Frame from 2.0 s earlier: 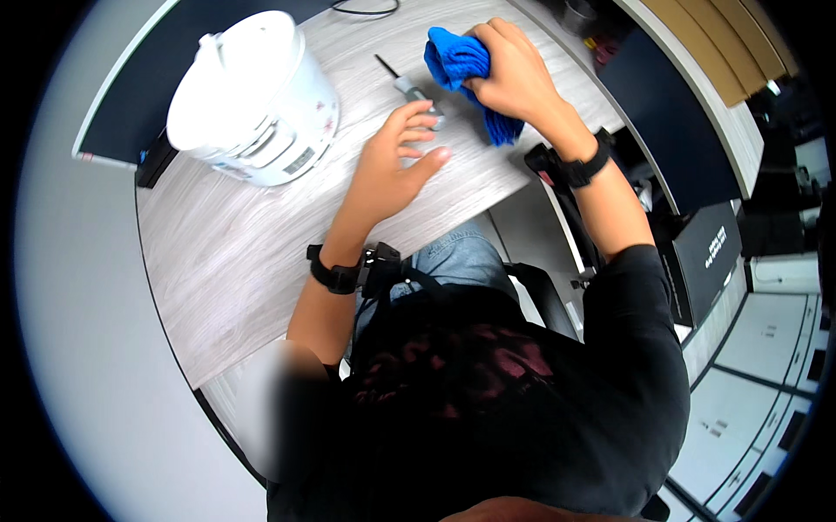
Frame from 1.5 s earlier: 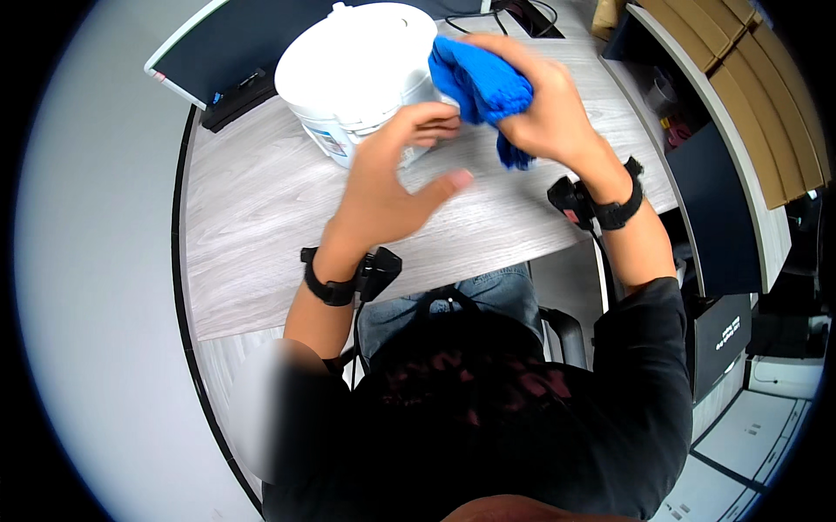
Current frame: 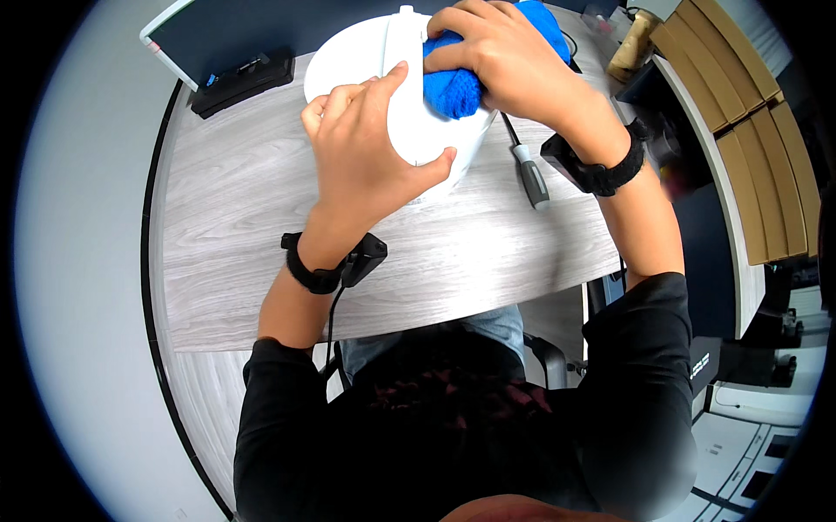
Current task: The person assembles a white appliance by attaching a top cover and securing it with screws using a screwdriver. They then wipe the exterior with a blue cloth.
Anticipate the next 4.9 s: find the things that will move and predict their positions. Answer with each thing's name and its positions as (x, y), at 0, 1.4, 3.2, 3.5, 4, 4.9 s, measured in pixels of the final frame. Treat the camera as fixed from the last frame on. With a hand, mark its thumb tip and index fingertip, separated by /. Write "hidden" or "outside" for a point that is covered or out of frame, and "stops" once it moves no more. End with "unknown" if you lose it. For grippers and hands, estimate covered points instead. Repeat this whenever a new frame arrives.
blue cloth: (468, 73) (457, 28) (468, 132) (474, 135) (461, 68) (461, 45)
right hand: (458, 67)/(426, 62) (463, 16)/(437, 11) (474, 117)/(444, 109) (473, 127)/(442, 118) (469, 49)/(437, 43) (478, 28)/(443, 22)

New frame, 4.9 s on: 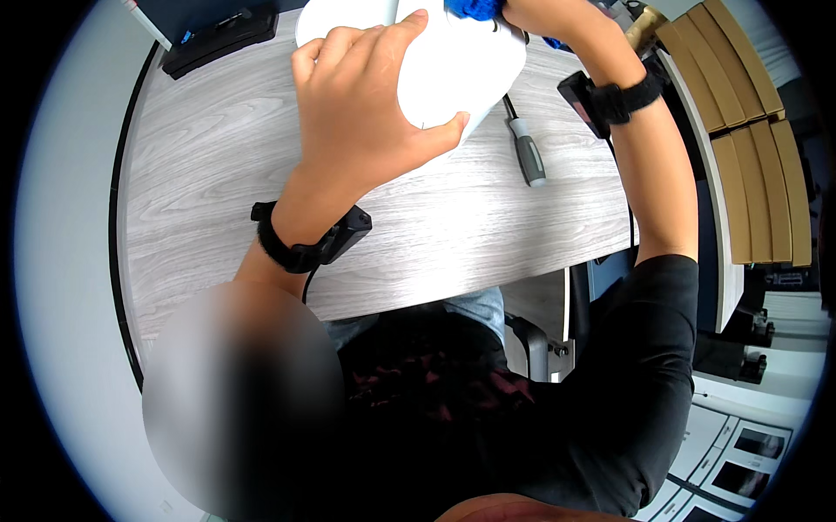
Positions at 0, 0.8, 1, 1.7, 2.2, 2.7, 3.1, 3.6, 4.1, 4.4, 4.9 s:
blue cloth: (477, 8) (541, 37) (552, 57) (554, 64) (500, 60) (486, 25) (492, 68) (467, 95) (453, 4) (504, 8) (507, 5)
left hand: (451, 115)/(431, 22) (449, 111)/(429, 19) (452, 112)/(434, 20) (451, 111)/(433, 21) (453, 115)/(436, 24) (457, 113)/(435, 20) (458, 113)/(425, 10) (453, 115)/outside (459, 115)/outside (461, 113)/outside (461, 114)/outside
right hand: outside (561, 44)/(521, 13) (566, 62)/(530, 33) (567, 62)/(527, 38) (507, 39)/(478, 29) (499, 8)/outside (503, 57)/(461, 41) (478, 95)/(425, 73) outside outside outside

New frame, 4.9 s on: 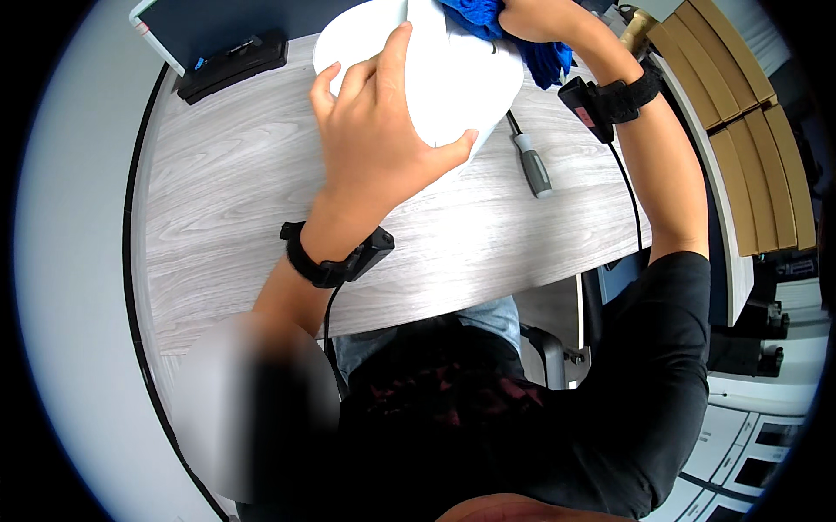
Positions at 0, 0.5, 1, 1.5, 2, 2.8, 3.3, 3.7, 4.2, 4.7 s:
blue cloth: (499, 26) (510, 24) (514, 15) (510, 18) (518, 35) (504, 98) (516, 50) (538, 52) (469, 66) (486, 129)
white lidded plastic bucket: (421, 81) (421, 80) (421, 83) (420, 82) (421, 83) (420, 100) (428, 88) (420, 87) (420, 91) (421, 96)
left hand: (465, 133)/(411, 30) (469, 132)/(421, 36) (472, 133)/(421, 43) (473, 132)/(420, 42) (474, 128)/(423, 38) (455, 127)/(421, 38) (459, 131)/(425, 43) (458, 129)/(420, 44) stops
right hand: (490, 13)/outside outside outside outside (494, 11)/(464, 2) (519, 94)/(481, 76) (513, 29)/(485, 14) (472, 1)/outside (478, 52)/(453, 42) (495, 126)/(469, 111)

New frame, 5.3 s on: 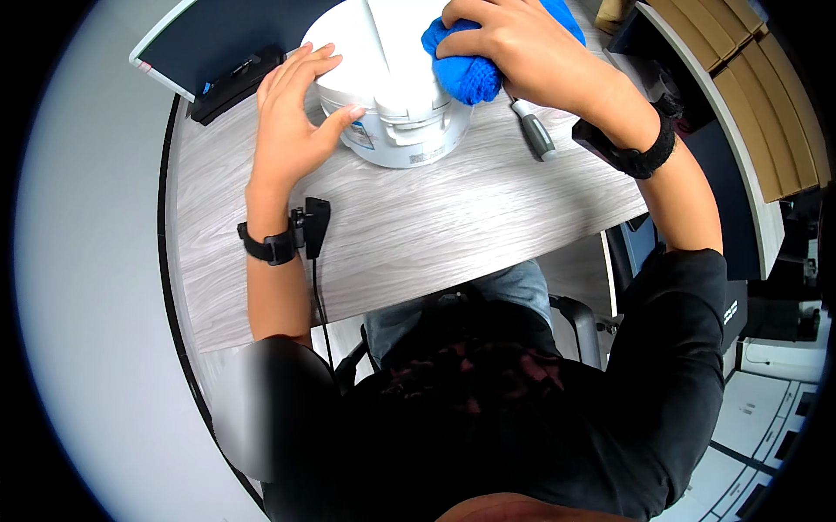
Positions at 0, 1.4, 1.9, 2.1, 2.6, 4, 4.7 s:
blue cloth: (473, 63) (509, 71) (491, 45) (472, 36) (462, 36) (481, 116) (458, 29)
white lidded plastic bucket: (392, 78) (393, 97) (397, 92) (398, 92) (413, 102) (417, 106) (422, 101)
left hand: (360, 115)/(339, 59) (435, 132)/(421, 87) (356, 138)/(333, 77) (351, 136)/(347, 95) (392, 146)/(340, 71) (432, 137)/(406, 70) (430, 142)/(399, 76)
right hand: (480, 59)/(450, 50) (513, 74)/(484, 53) (504, 42)/(478, 26) (497, 25)/(475, 13) (482, 10)/outside (498, 103)/(461, 95) (478, 11)/outside

